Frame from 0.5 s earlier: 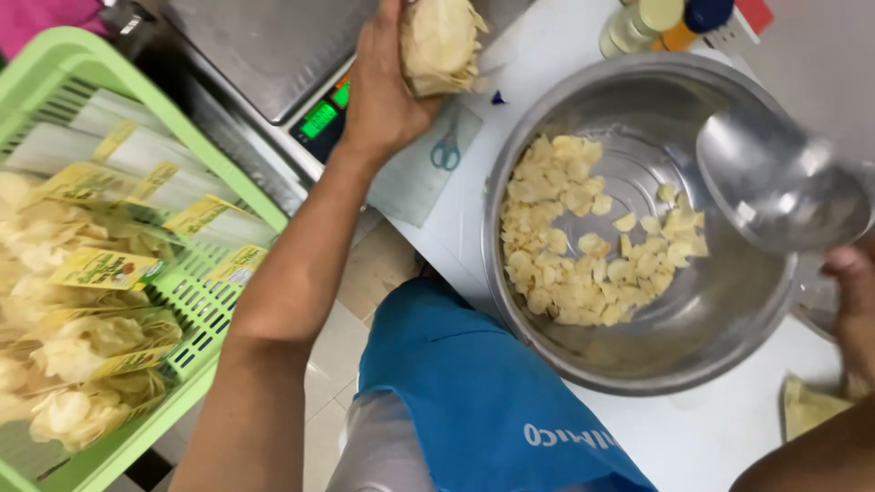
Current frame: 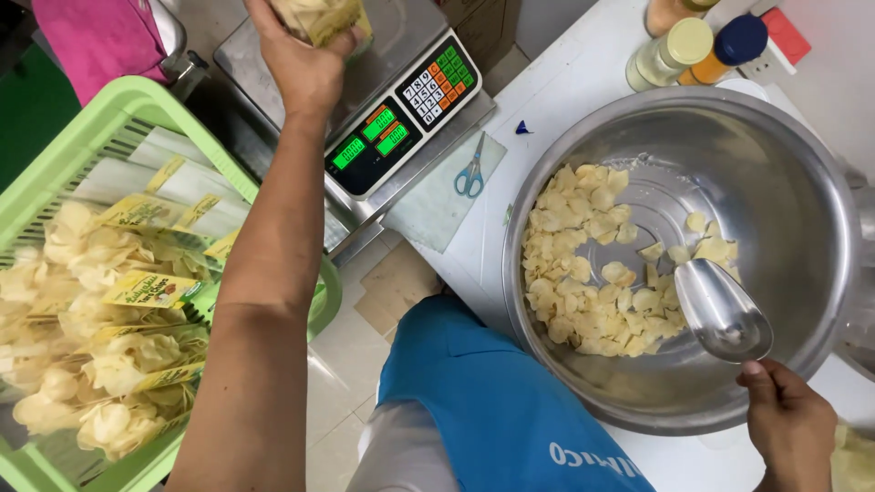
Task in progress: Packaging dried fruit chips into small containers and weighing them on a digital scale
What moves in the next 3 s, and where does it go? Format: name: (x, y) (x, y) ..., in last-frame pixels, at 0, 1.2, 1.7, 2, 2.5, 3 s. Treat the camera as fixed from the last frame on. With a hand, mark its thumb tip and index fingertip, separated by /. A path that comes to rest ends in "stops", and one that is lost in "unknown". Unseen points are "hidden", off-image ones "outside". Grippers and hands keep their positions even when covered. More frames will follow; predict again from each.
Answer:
clear bag of fruit chips: (320, 19) hidden (346, 68) (271, 159) (158, 298) (156, 319)
metal scoop: (725, 314) (697, 299) (678, 310) (667, 304) (640, 286) (637, 295)
right hand: (751, 365)/(746, 369) (727, 350)/(720, 354) (710, 356)/(708, 358) (703, 345)/(702, 352) (682, 323)/(685, 327) (678, 330)/(682, 339)

